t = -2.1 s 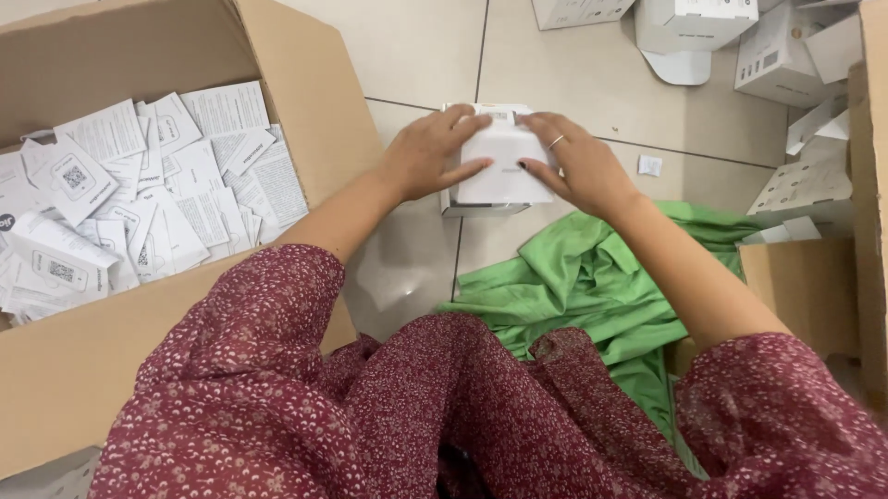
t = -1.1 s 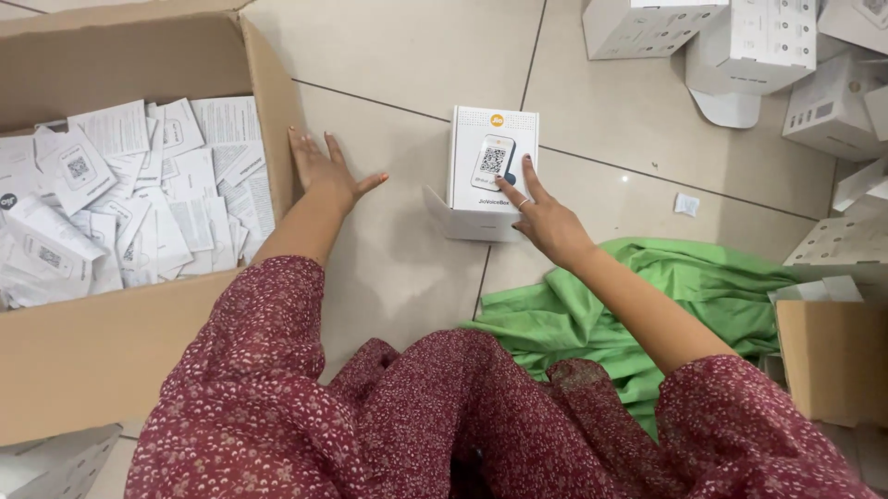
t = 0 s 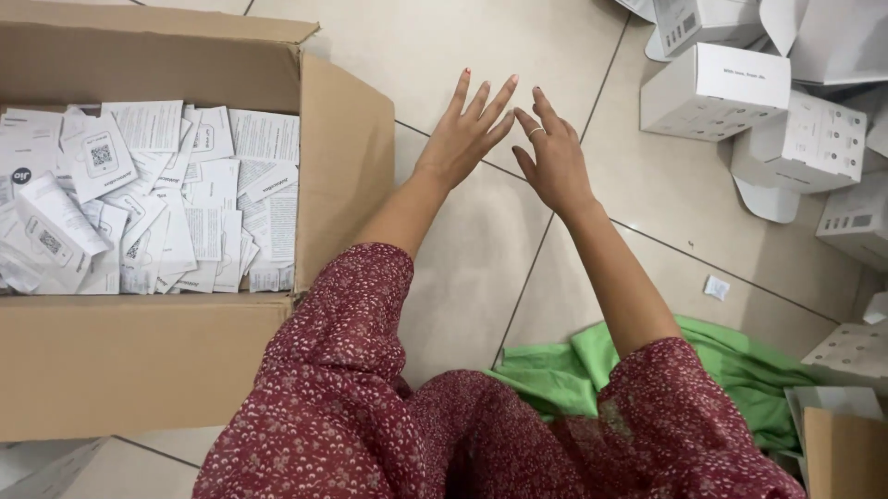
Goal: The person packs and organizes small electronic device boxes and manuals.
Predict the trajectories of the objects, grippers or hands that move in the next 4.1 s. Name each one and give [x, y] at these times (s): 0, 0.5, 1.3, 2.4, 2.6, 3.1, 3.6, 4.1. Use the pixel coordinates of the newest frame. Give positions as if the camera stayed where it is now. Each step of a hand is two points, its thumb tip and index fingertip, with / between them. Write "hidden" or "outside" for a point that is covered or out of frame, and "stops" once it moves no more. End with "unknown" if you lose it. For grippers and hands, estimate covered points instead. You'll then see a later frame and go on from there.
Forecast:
white device box with hinged lid: [715, 93] [715, 93] [715, 93] [646, 119] [613, 141] [574, 187] [522, 214] [523, 231]
left hand: [479, 139]/[511, 108] [526, 135]/[572, 106] [612, 155]/[637, 94] [565, 174]/[582, 112] [550, 200]/[582, 150] [527, 247]/[535, 244] [513, 275]/[520, 276] [525, 253]/[522, 237]
right hand: [518, 154]/[518, 117] [567, 170]/[568, 134] [594, 255]/[606, 199] [561, 285]/[571, 225] [576, 238]/[589, 211] [564, 236]/[568, 229] [540, 251]/[543, 232] [554, 217]/[585, 188]

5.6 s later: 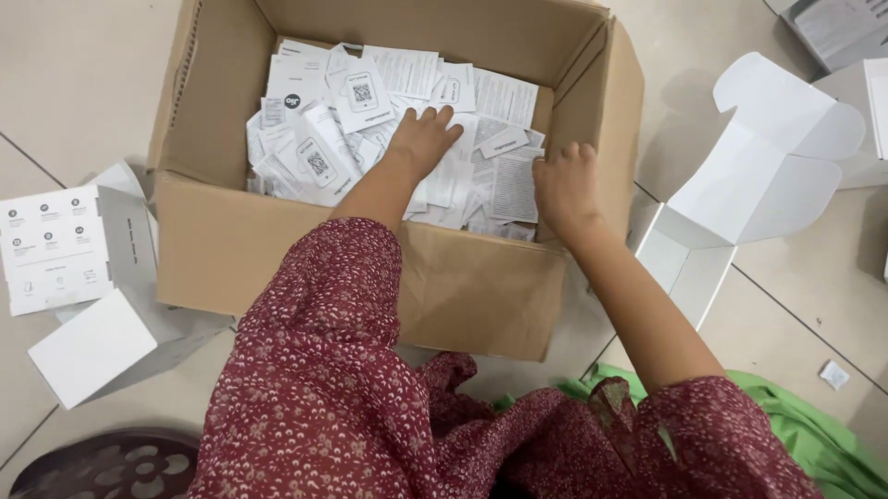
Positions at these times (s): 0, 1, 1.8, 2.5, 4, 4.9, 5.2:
white manual with Jio logo: [504, 98] [536, 106] [602, 99] [757, 229] [644, 307] stops
white QR code leaflet: [502, 140] [541, 143] [555, 168] hidden [512, 184] [652, 182] [720, 214]
left hand: [435, 148]/[458, 133] [489, 108]/[494, 107] [582, 16]/[559, 15] [676, 167]/[675, 132] [474, 211]/[489, 174] [626, 174]/[631, 150] [696, 209]/[696, 184]
right hand: [539, 178]/[544, 166] [506, 157]/[512, 129] [610, 148]/[618, 112] [749, 204]/[771, 172] [502, 206]/[501, 198] [705, 174]/[710, 147] [750, 227]/[763, 203]

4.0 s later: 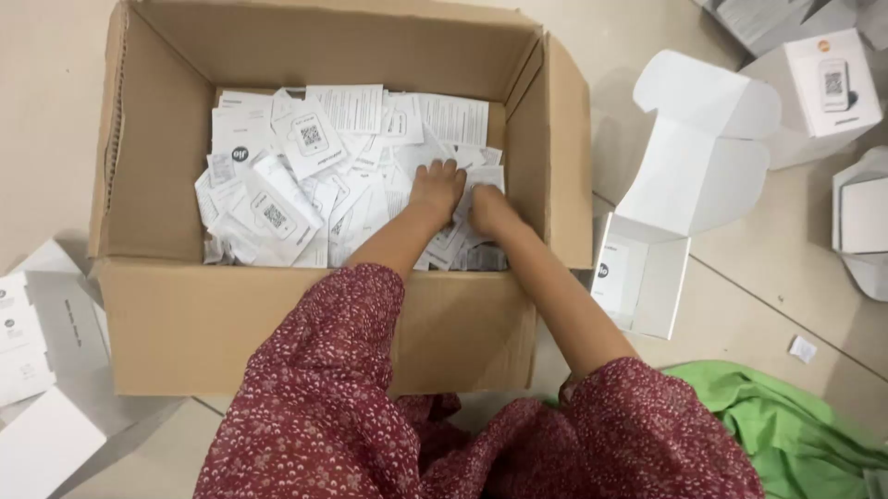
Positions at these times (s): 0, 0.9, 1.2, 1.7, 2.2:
white QR code leaflet: [481, 186] [600, 169] [673, 195] [647, 234] [605, 268]
left hand: [447, 215]/[458, 177] [574, 163]/[579, 140] [650, 192]/[648, 168] [620, 231]/[614, 218] [596, 220]/[590, 216]
right hand: [475, 208]/[474, 200] [649, 157]/[652, 130] [703, 205]/[715, 180] [681, 238]/[693, 216] [663, 245]/[666, 226]

